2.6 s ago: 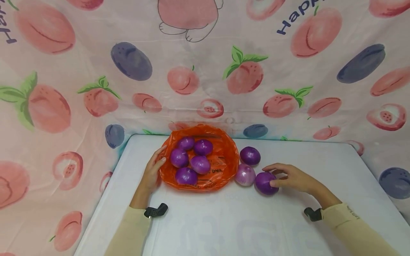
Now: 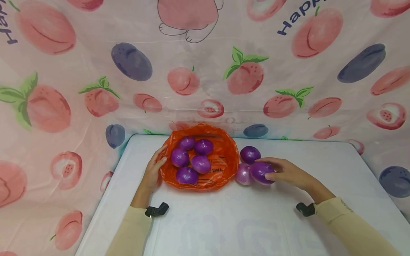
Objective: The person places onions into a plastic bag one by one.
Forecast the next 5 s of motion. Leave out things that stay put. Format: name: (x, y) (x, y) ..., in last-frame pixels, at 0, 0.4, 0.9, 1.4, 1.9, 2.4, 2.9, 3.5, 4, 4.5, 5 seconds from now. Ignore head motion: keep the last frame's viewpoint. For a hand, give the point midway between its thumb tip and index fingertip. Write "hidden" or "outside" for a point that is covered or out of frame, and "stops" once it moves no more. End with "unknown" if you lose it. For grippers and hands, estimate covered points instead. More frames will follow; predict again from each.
large purple onion: (262, 173) (252, 172) (238, 170) (219, 169) (209, 167) (205, 169) (205, 168) (204, 167) (202, 171) stops
right hand: (260, 168) (251, 167) (236, 166) (218, 164) (206, 164) (203, 166) (201, 164) (202, 165) (199, 169) stops

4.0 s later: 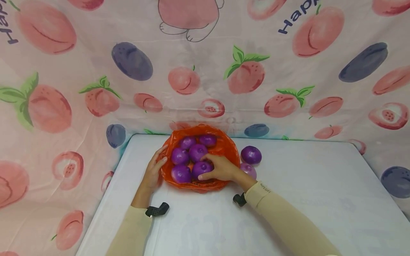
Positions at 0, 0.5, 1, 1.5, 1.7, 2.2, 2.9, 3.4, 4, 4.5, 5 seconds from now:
right hand: (200, 169) (199, 170) (199, 169) (200, 169) (201, 167) (204, 163) (211, 156) (219, 149) (233, 142) (246, 138) (252, 140)

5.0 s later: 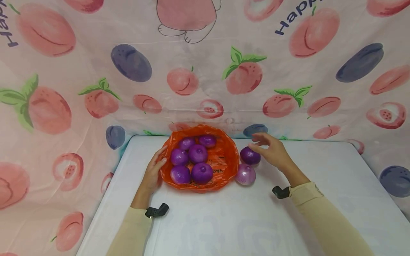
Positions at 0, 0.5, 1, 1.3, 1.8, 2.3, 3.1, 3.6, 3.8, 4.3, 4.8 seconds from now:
dark purple onion: (250, 156) (250, 156) (250, 156) (250, 154) (250, 156) (250, 155) (249, 146) (245, 139) (240, 138) (225, 141) (215, 147)
right hand: (251, 140) (253, 144) (252, 146) (252, 148) (251, 150) (251, 151) (252, 142) (248, 135) (243, 134) (226, 137) (215, 142)

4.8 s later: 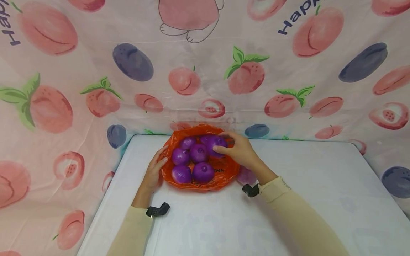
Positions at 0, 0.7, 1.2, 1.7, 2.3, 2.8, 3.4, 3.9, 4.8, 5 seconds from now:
dark purple onion: (217, 146) (214, 152) stops
right hand: (217, 142) (212, 148) (214, 148) (214, 151) (213, 150) (213, 150) (224, 141) (243, 145) (247, 170) (247, 171)

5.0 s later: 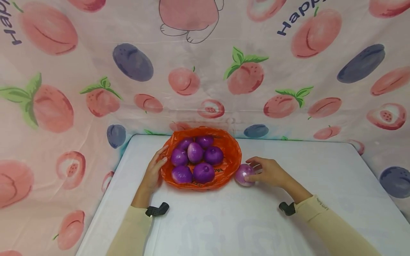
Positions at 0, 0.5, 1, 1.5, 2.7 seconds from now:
pale pinkish-purple onion: (245, 175) (249, 172) (256, 154) (233, 154) (216, 165)
right hand: (246, 170) (250, 168) (257, 151) (234, 152) (216, 162)

